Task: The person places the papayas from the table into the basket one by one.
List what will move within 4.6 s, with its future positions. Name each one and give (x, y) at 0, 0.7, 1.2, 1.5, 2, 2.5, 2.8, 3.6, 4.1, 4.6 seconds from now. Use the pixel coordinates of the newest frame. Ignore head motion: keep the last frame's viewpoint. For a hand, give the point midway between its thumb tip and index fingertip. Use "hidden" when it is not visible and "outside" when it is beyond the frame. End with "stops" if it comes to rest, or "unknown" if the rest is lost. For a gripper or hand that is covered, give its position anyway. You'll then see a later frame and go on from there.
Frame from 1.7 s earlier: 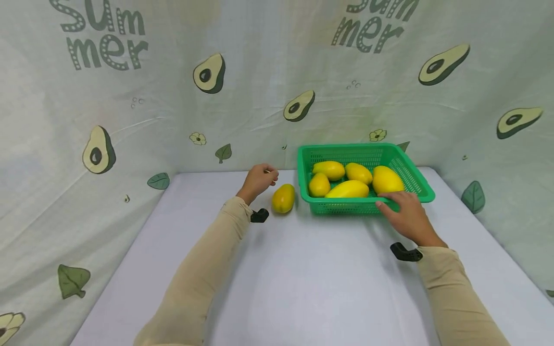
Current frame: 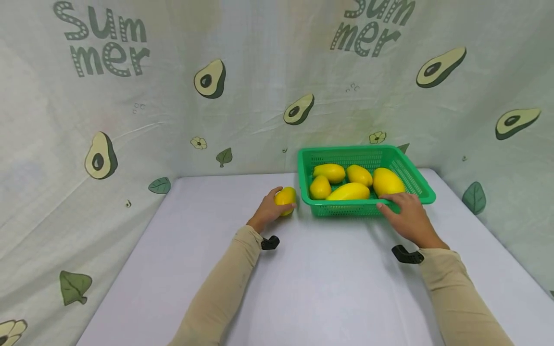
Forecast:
yellow papaya: (285, 201) (283, 200) (279, 196) (279, 197) (278, 195) (279, 190) (280, 184) (284, 171) (289, 166) (298, 155)
left hand: (289, 197) (286, 197) (281, 194) (281, 193) (280, 192) (281, 187) (281, 181) (286, 167) (291, 161) (300, 152)

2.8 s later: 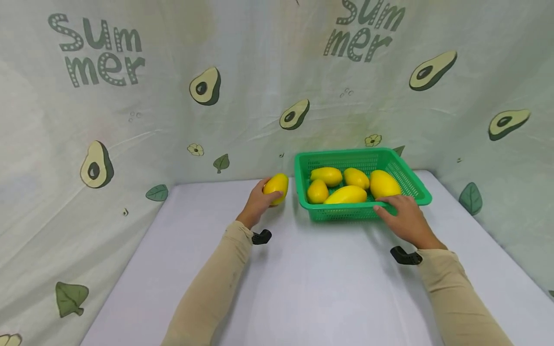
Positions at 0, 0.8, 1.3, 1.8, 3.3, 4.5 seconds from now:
yellow papaya: (276, 188) (280, 175) (285, 170) (293, 159) (327, 160) (332, 157)
left hand: (278, 186) (282, 171) (287, 165) (296, 156) (331, 156) (335, 151)

